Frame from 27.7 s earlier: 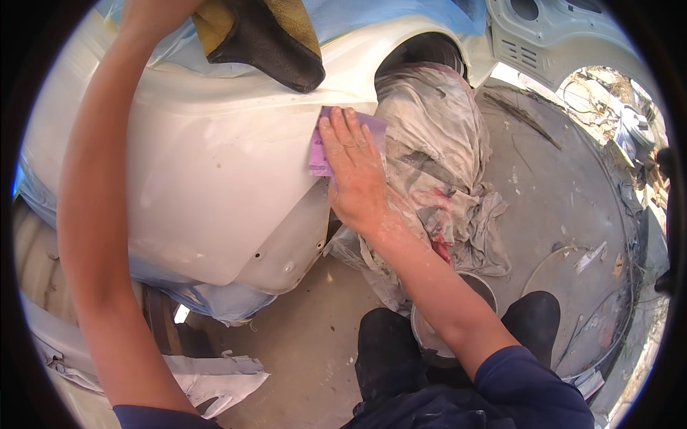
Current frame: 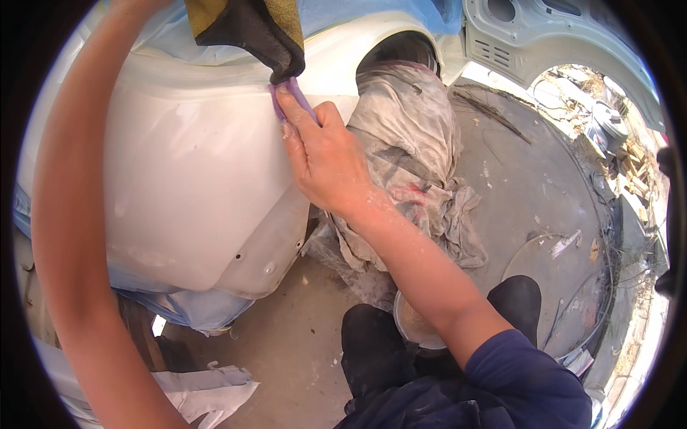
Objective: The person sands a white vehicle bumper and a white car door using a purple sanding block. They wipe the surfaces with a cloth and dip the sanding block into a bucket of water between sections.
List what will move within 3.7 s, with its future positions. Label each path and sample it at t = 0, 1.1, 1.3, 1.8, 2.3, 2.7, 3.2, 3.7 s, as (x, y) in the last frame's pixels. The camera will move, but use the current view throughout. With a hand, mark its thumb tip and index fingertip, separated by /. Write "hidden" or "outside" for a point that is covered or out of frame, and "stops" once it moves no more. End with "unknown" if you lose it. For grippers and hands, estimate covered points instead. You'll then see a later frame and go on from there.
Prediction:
purple sanding block: (296, 102) (351, 108) (426, 125) (464, 170) (472, 170) (475, 205) (413, 212) (273, 153)
yellow and black cloth: hidden (259, 13) (259, 1) (343, 105) (363, 108) (341, 87) (234, 8) hidden
right hand: (296, 131)/(299, 95) (360, 124)/(343, 89) (425, 141)/(417, 110) (461, 184)/(455, 156) (466, 182)/(462, 152) (469, 210)/(468, 194) (399, 214)/(408, 198) (258, 154)/(295, 144)

